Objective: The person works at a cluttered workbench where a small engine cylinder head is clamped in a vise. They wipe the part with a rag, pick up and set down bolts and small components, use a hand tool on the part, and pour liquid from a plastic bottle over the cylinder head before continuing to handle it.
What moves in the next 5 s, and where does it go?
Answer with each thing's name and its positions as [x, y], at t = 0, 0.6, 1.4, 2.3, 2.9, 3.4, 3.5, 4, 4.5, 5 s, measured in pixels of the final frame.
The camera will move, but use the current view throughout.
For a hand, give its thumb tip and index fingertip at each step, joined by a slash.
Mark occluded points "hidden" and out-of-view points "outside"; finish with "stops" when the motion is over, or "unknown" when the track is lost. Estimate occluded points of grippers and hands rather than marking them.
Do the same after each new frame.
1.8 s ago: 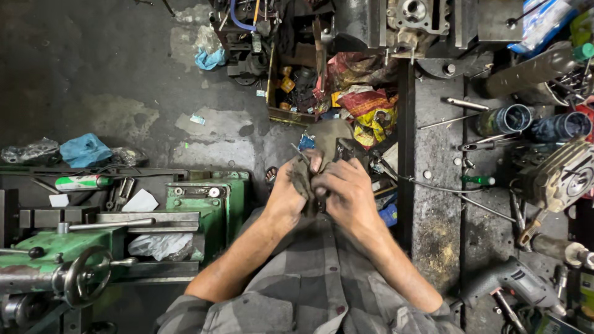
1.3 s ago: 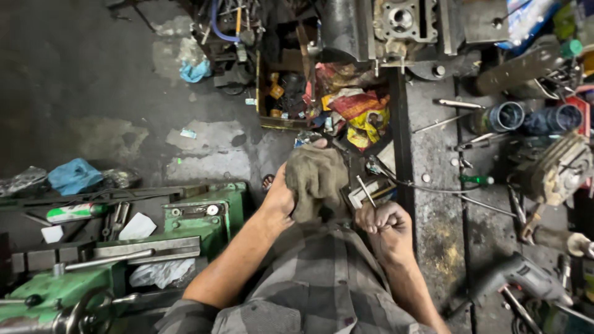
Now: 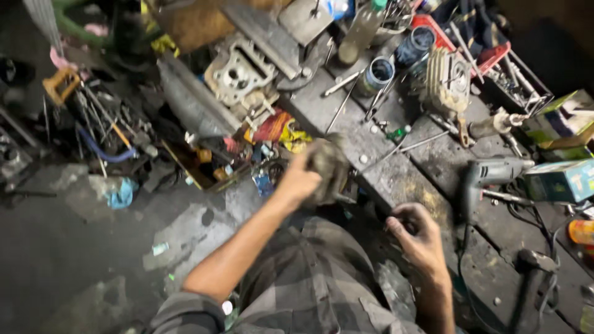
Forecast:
dirty olive-grey rag: [327, 169] [409, 138] stops
thin steel engine valve: hidden [310, 110] [243, 88] hidden hidden hidden hidden hidden hidden hidden
left hand: [317, 175]/[320, 141] [293, 160]/[296, 158] [157, 136]/[161, 135] [185, 56]/[200, 72] [189, 59]/[210, 77] [188, 67]/[215, 85] [189, 72]/[207, 91] [191, 72]/[203, 86] [188, 72]/[207, 85] [189, 69]/[208, 84]
right hand: [395, 219]/[396, 214] [325, 91]/[323, 73] [249, 92]/[264, 98] [228, 95]/[247, 92] [235, 101]/[243, 85] [234, 99]/[246, 92] [236, 96]/[244, 95] [243, 104]/[246, 100] [233, 104]/[244, 99] [228, 108]/[241, 96]

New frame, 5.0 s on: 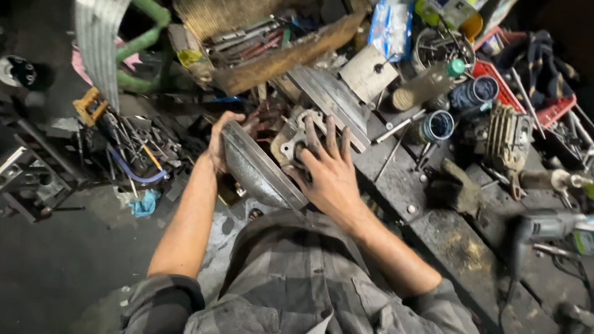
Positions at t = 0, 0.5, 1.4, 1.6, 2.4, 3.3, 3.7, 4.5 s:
steel vise handle: hidden hidden hidden hidden hidden hidden [267, 198] [240, 194]
left hand: [237, 112]/[255, 126] [236, 113]/[256, 125] [238, 114]/[248, 128] [238, 112]/[235, 129] [233, 100]/[252, 109] [262, 224]/[265, 219] [281, 206]/[279, 196] [266, 183]/[272, 185]
right hand: [288, 170]/[301, 157] [294, 167]/[300, 155] [301, 168]/[305, 159] [300, 167]/[304, 154] unknown

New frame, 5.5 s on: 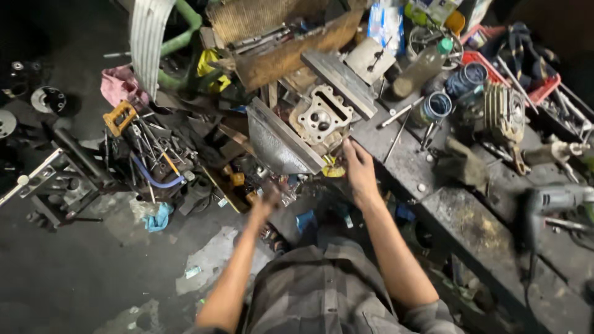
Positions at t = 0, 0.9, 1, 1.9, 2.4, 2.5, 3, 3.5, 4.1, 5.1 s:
small aluminium cylinder head with studs: [320, 119] [418, 219] [415, 220] [340, 141] [336, 130] [326, 128] [322, 117] [318, 114] stops
steel vise handle: [269, 188] [259, 175] [259, 175] [259, 175] [259, 175] [259, 175] [259, 175] [249, 175] [264, 187] [281, 198]
left hand: [277, 183]/[275, 178] [365, 220]/[355, 189] [364, 222]/[349, 192] [324, 157]/[305, 148] [327, 174]/[311, 151] [320, 169]/[304, 154] [290, 198]/[305, 192] [228, 150]/[241, 143] [286, 173]/[290, 172] [345, 233]/[336, 222]
right hand: [347, 144]/[340, 146] [387, 174]/[388, 176] [380, 172]/[379, 172] [347, 137]/[334, 137] [350, 134]/[336, 135] [344, 129]/[331, 134] [342, 132]/[328, 136] [340, 128]/[328, 133] [347, 136]/[335, 143] [349, 133]/[335, 138]

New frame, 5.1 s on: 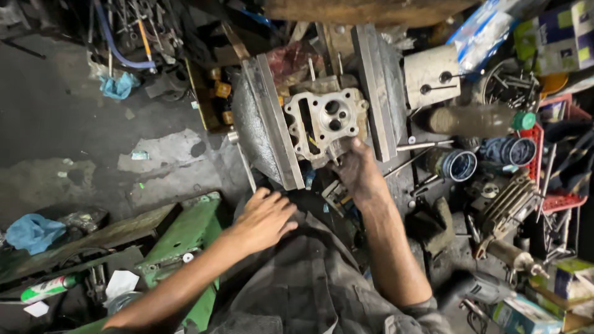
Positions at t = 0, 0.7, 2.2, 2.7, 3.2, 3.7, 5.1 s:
dirty olive-grey rag: [434, 227] [434, 227] [439, 267] [434, 246] [493, 261] [493, 261] [385, 269]
left hand: [291, 230]/[290, 213] [298, 186]/[306, 171] [426, 260]/[436, 254] [412, 264]/[428, 260] [363, 239]/[375, 225] [356, 216]/[360, 197] [377, 250]/[387, 253]
right hand: [355, 141]/[339, 128] [352, 141]/[346, 135] [424, 267]/[430, 248] [437, 241]/[428, 237] [421, 195]/[436, 179] [410, 155]/[417, 145] [409, 255]/[395, 239]

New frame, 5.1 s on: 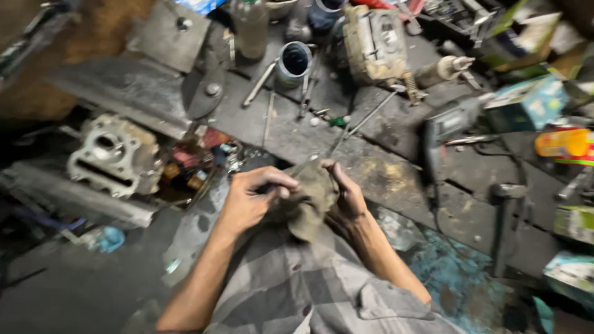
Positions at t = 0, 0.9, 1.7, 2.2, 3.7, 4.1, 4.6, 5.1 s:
dirty olive-grey rag: [308, 197] [261, 172] [283, 165] [329, 112] [318, 123] stops
thin steel engine valve: hidden hidden hidden [242, 184] [240, 189] [243, 191] [247, 204] [223, 209]
left hand: [288, 190]/[293, 185] [263, 192]/[264, 181] [278, 187]/[277, 179] [240, 209]/[230, 188] [246, 209]/[243, 191] [252, 211]/[248, 193] [250, 210]/[250, 200] [240, 219]/[237, 210]
right hand: [344, 160]/[325, 159] [279, 157]/[268, 153] [299, 148]/[287, 145] [336, 79]/[337, 69] [325, 13]/outside [326, 21]/outside [326, 19]/outside [324, 17]/outside

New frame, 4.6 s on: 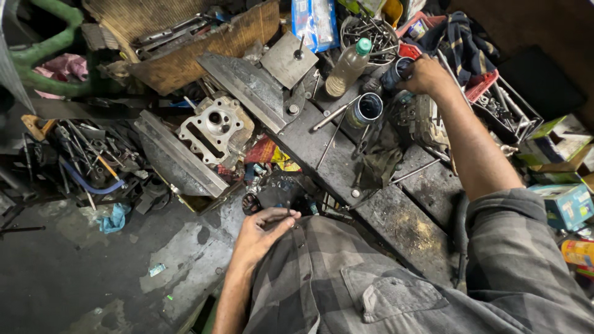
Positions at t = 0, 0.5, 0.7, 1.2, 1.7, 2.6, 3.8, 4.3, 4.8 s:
thin steel engine valve: [290, 215] [279, 208] [273, 205] [254, 193] [278, 197] [264, 181] [288, 190] [278, 188] [273, 193]
left hand: [291, 221]/[293, 213] [291, 222]/[296, 211] [277, 212]/[283, 205] [239, 206]/[241, 199] [281, 191]/[278, 194] [270, 190]/[252, 193] [290, 193]/[277, 193] [280, 190]/[269, 191] [274, 196]/[264, 195]
right hand: [394, 89]/[402, 73] [392, 87]/[398, 74] [394, 85]/[404, 68] [391, 124]/[327, 107] [343, 163]/[288, 151] [290, 206]/[280, 163] [317, 210]/[298, 140] [301, 204]/[287, 148] [321, 212]/[295, 173]

